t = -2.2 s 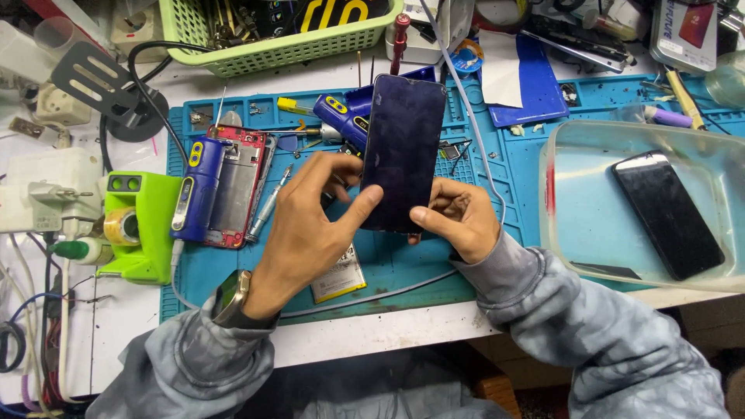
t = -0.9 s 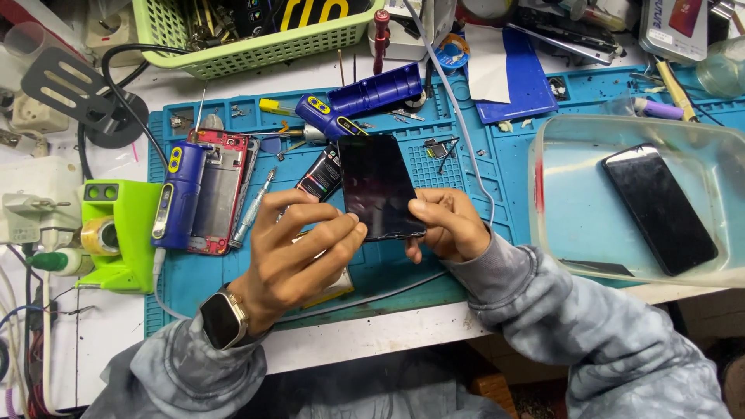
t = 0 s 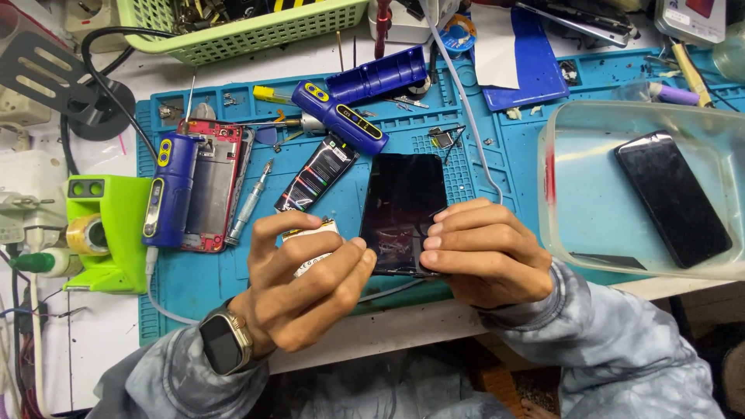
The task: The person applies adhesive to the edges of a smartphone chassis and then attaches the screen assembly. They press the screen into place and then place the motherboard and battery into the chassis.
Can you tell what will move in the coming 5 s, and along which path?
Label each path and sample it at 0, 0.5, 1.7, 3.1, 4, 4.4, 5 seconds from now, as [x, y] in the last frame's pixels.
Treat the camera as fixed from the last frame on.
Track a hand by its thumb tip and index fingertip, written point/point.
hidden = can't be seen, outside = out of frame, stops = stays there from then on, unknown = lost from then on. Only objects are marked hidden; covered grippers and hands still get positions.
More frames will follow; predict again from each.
smartphone chassis with black screen: [404, 213] [405, 212] [450, 166] [434, 176] [397, 224] [391, 229] [389, 228]
small phone motherboard: hidden hidden [408, 190] [386, 199] [353, 170] [384, 184] [382, 185]
left hand: [365, 240]/[366, 262] [391, 239]/[400, 235] [342, 179]/[347, 192] [379, 203]/[379, 195] [327, 162]/[327, 142] [351, 179]/[346, 170] [362, 186]/[361, 158]
right hand: [421, 260]/[427, 255] [424, 249]/[429, 244] [469, 137]/[463, 123] [454, 166]/[445, 133] [400, 210]/[390, 182] [393, 223]/[385, 187] [396, 210]/[390, 186]

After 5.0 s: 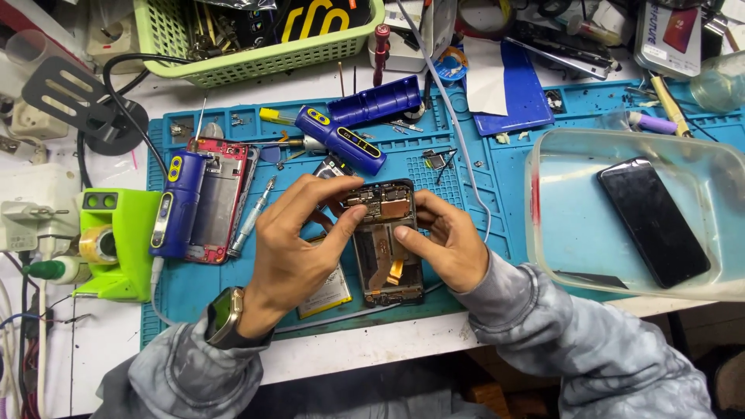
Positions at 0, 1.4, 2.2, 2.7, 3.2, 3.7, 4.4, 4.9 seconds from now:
smartphone chassis with black screen: [387, 243] [376, 241] [379, 274] [377, 273] [377, 274] [372, 265] [372, 277] [374, 263]
small phone motherboard: [380, 205] [338, 187] [352, 233] [352, 234] [352, 235] [348, 227] [359, 235] [368, 220]
left hand: [362, 205]/[361, 179] [323, 187]/[326, 157] [358, 220]/[372, 200] [357, 219]/[369, 204] [361, 222]/[369, 207] [364, 219]/[358, 189] [372, 241]/[373, 215] [370, 230]/[366, 203]
right hand: [393, 227]/[388, 204] [386, 241]/[374, 205] [384, 256]/[370, 237] [381, 258]/[369, 237] [381, 258]/[368, 239] [381, 255]/[368, 230] [386, 249]/[372, 242] [391, 239]/[382, 221]

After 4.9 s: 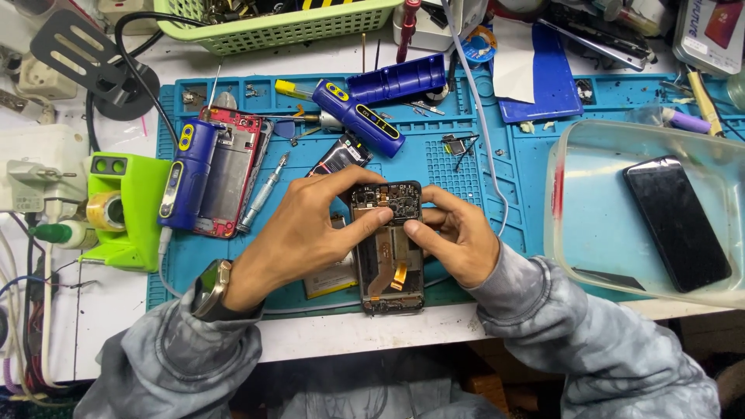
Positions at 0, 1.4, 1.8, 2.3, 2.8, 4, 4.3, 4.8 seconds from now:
smartphone chassis with black screen: [389, 248] [388, 242] [383, 243] [379, 267] [381, 275] [379, 269] stops
small phone motherboard: [387, 203] [392, 200] [390, 198] [381, 214] [380, 218] stops
left hand: [388, 214]/[384, 186] [385, 208]/[385, 189] [380, 202]/[392, 173] [376, 195]/[387, 203] [370, 196]/[381, 213] [374, 204]/[382, 229] [372, 206]/[379, 235] [372, 203]/[374, 227]
right hand: [407, 225]/[398, 205] [409, 226]/[403, 202] [410, 222]/[407, 171] [399, 225]/[384, 184] [399, 219]/[377, 186] stops

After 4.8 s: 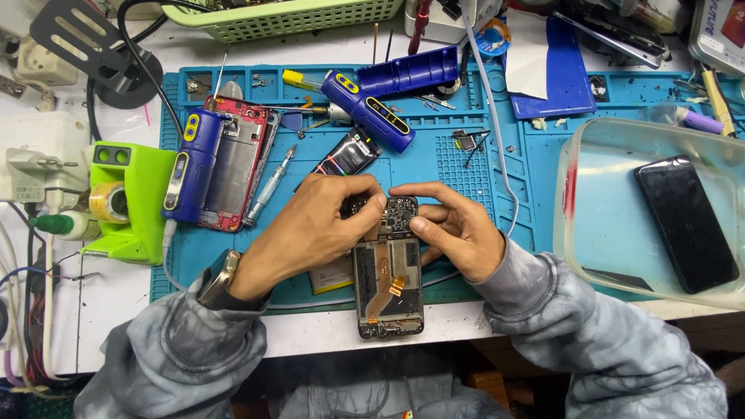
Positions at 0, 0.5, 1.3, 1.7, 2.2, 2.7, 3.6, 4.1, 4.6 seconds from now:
smartphone chassis with black screen: [387, 267] [390, 248] [389, 250] [385, 243] [408, 214] [410, 205] [403, 213] stops
small phone motherboard: [389, 216] [394, 201] [393, 202] [391, 192] [410, 164] [423, 157] [411, 168] stops
white phone battery with yellow edges: [332, 270] [332, 270] [332, 270] [332, 270] [332, 270] [344, 252] [419, 232] [419, 241] [416, 237]
left hand: [385, 199]/[385, 224] [385, 224]/[401, 186] [386, 225]/[400, 184] [389, 214]/[402, 167] [358, 171]/[360, 162] [340, 294]/[323, 225] [394, 222]/[404, 196] [408, 230]/[419, 189] [406, 230]/[398, 195]
right hand: [408, 222]/[390, 186] [418, 209]/[404, 170] [418, 209]/[402, 172] [414, 234]/[408, 163] [419, 207]/[433, 179] [431, 189]/[438, 171] [425, 197]/[427, 179] [424, 197]/[427, 183] [437, 193]/[423, 183]

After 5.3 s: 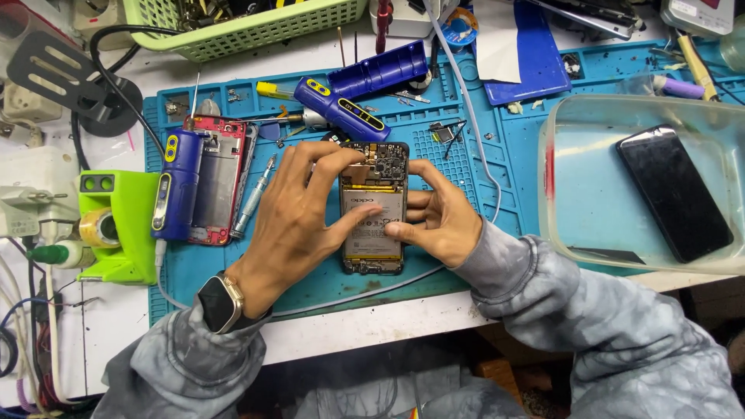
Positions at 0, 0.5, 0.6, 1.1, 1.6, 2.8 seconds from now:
smartphone chassis with black screen: [374, 208] [376, 204] [376, 204] [370, 214] [381, 195] [390, 173]
small phone motherboard: [375, 164] [378, 162] [379, 163] [370, 179] [386, 150] [398, 122]
white phone battery with yellow edges: [372, 223] [375, 223] [373, 228] [358, 245] [368, 214] [379, 172]
left hand: [376, 205]/[357, 153] [375, 204]/[339, 138] [374, 205]/[343, 147] [371, 206]/[374, 183] [312, 154]/[304, 98] [229, 157]/[191, 132]
right hand: [388, 227]/[391, 177] [391, 221]/[394, 175] [393, 219]/[397, 179] [384, 222]/[387, 188] [391, 201]/[398, 163] [398, 216]/[398, 164]

